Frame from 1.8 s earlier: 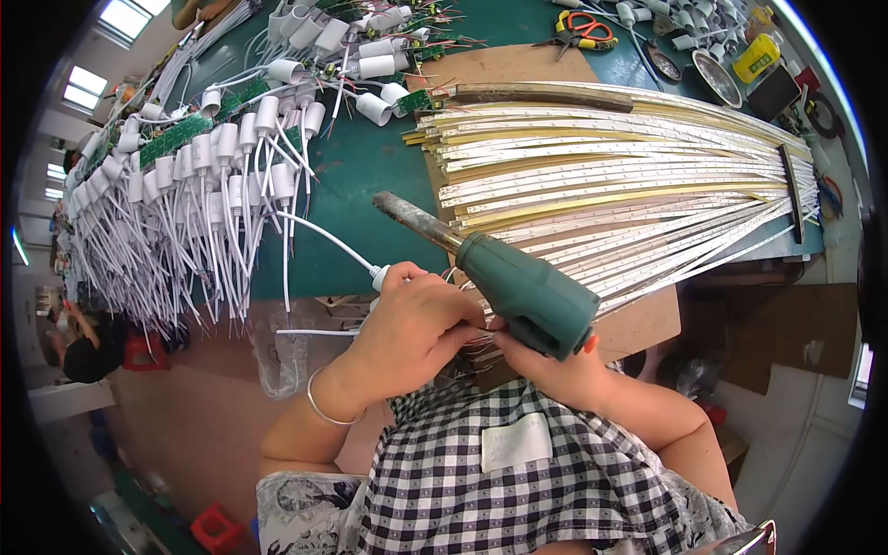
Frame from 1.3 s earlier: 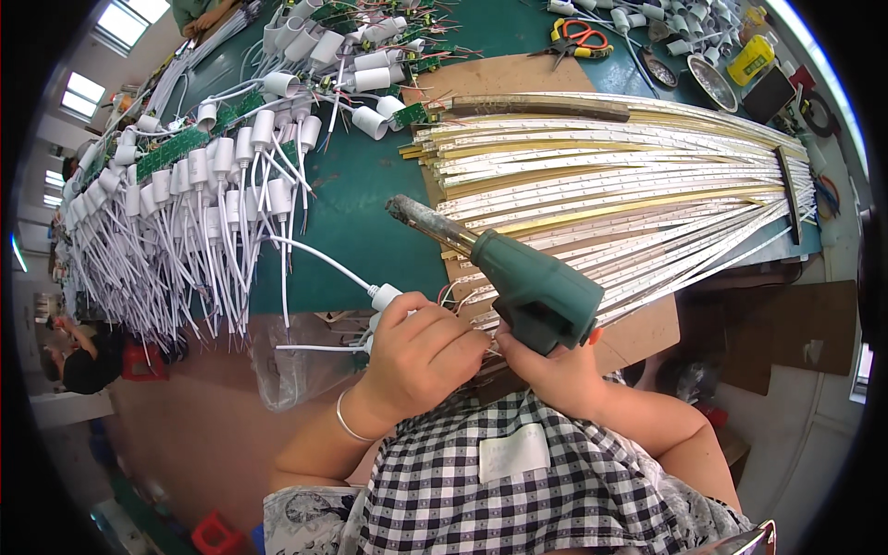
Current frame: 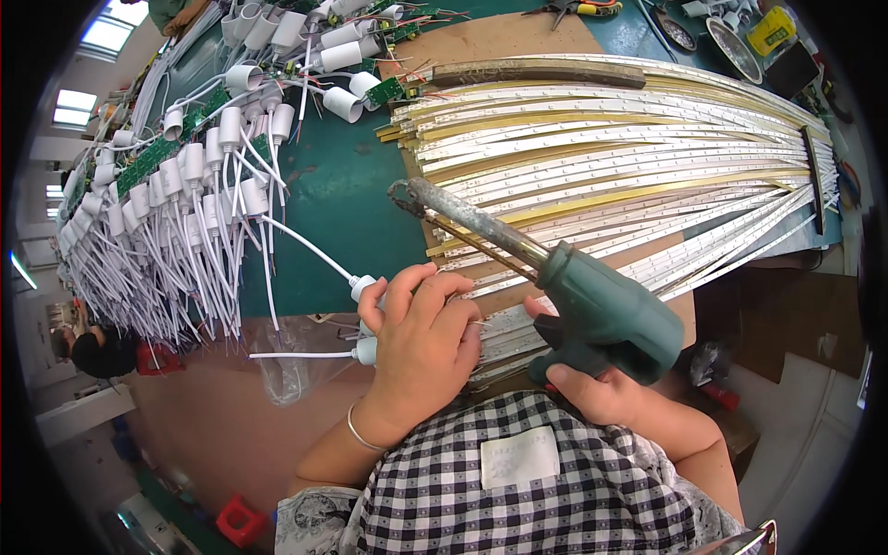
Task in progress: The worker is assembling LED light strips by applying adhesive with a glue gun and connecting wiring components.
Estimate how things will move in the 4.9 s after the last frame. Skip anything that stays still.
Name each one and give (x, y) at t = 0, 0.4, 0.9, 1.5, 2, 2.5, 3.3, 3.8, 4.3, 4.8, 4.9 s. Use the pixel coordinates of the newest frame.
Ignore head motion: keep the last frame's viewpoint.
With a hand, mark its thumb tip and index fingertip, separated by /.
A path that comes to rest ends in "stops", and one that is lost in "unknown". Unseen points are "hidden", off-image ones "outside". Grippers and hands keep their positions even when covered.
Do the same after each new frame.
green soldering gun: (580, 289) (603, 282) (574, 272) (573, 270) (568, 267) (572, 267) (625, 376) (616, 375) (628, 378) (616, 376) (613, 376)
right hand: (546, 376)/(541, 295) (563, 371)/(570, 269) (549, 359)/(554, 267) (548, 362)/(550, 276) (546, 363)/(547, 282) (547, 362)/(551, 278) (611, 411)/(602, 381) (607, 411)/(597, 387) (612, 409)/(605, 386) (608, 416)/(598, 386) (607, 416)/(598, 386)

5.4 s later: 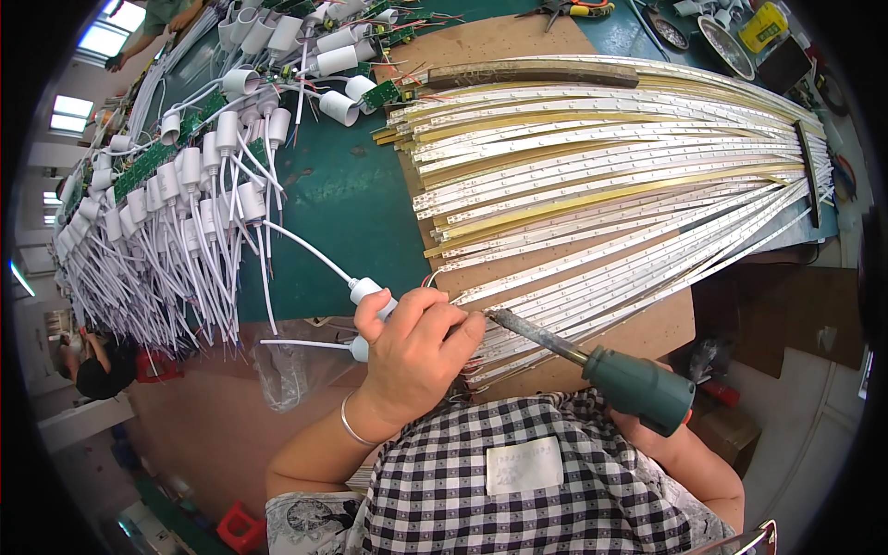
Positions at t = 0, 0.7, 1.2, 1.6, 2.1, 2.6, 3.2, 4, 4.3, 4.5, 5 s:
green soldering gun: (610, 373) (630, 370) (636, 373) (635, 372) (634, 368) (634, 368) (614, 375) (668, 341) (701, 308) (698, 308) (715, 260)
left hand: (465, 327)/(476, 321) (462, 326)/(474, 323) (459, 330)/(475, 322) (461, 331)/(473, 323) (464, 325)/(472, 316) (473, 315)/(471, 315) (470, 312)/(471, 318) (470, 314)/(471, 319) (470, 315)/(472, 317) (471, 318)/(471, 315) outside
right hand: (609, 413)/(602, 381) (615, 406)/(609, 379) (626, 404)/(615, 384) (625, 404)/(615, 383) (624, 406)/(617, 385) (623, 406)/(614, 381) (609, 405)/(605, 384) (652, 391)/(638, 338) (680, 367)/(661, 313) (678, 365)/(658, 312) (694, 332)/(677, 267)

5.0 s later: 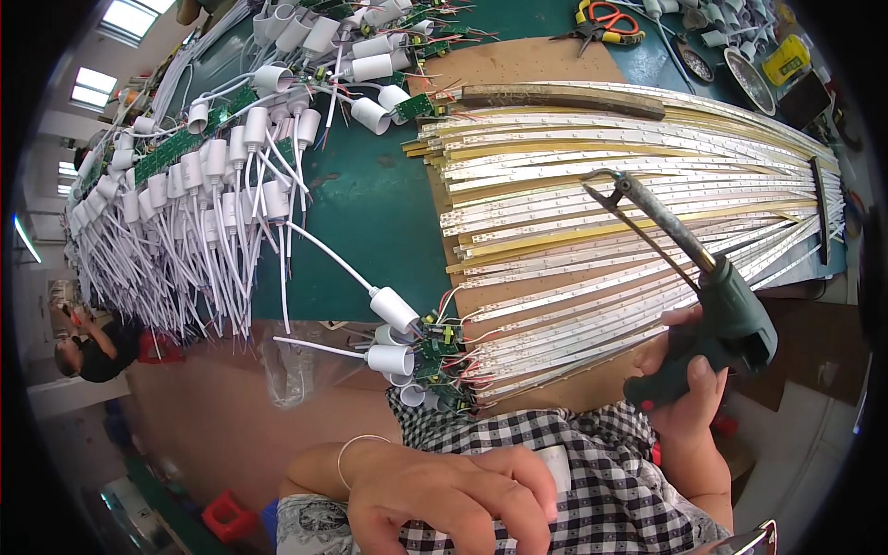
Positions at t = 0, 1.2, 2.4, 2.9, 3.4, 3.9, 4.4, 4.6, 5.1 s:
green soldering gun: (724, 294) (728, 216) hidden hidden (744, 264) (744, 264) (745, 263) (745, 263) (730, 241)
long white LED strip: (624, 246) (624, 246) (621, 255) (632, 261) (635, 255) (634, 270) (635, 263) (635, 261) (616, 264)
left hand: outside (458, 342)/(454, 309) (469, 315)/(466, 288) (489, 305)/(474, 293) (486, 289)/(479, 267) (492, 298)/(484, 290) (494, 291)/(486, 284) (484, 291)/(474, 290) (455, 290)/(451, 267)
right hand: (699, 363)/(687, 298) (713, 279)/(706, 201) unknown

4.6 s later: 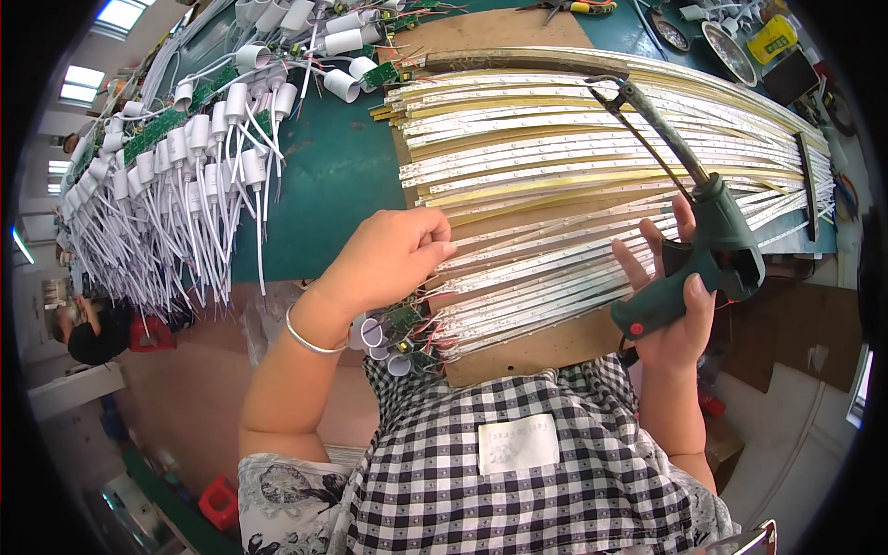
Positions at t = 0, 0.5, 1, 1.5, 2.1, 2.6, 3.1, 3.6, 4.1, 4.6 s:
green soldering gun: (717, 216) (696, 189) (638, 186) (635, 198) (635, 195) (636, 193) (633, 194) (627, 198) (621, 200) (621, 203)
white end cap with cable and driver board: (364, 69) (364, 69) (364, 69) (364, 69) (364, 69) (359, 59) (350, 136) (347, 234) stops
long white LED strip: (599, 215) (573, 213) (571, 226) (568, 235) (549, 232) stops
left hand: (448, 248)/(438, 247) (418, 246)/(414, 223) (436, 289)/(444, 250) (440, 309)/(445, 268) (347, 183)/(349, 155) (412, 64)/(410, 55) (398, 172)/(399, 160) (421, 270)/(419, 268) (415, 262)/(417, 259) (416, 268)/(423, 260)
right hand: (698, 277)/(695, 204) (672, 267)/(667, 184) (620, 260)/(613, 179) (615, 278)/(610, 186) (612, 270)/(615, 181) (614, 265)/(620, 179) (611, 265)/(610, 188) (601, 268)/(607, 185) (593, 272)/(603, 189) (591, 276)/(599, 191)

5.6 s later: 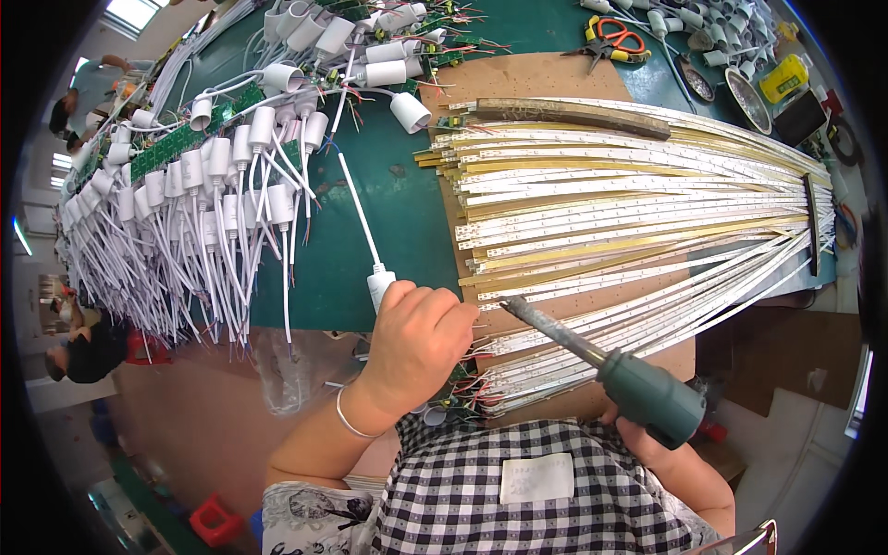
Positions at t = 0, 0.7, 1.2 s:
green soldering gun: (624, 380) (598, 375) (602, 376)
right hand: (608, 422)/(609, 384) (590, 431)/(602, 379) (592, 428)/(593, 396)

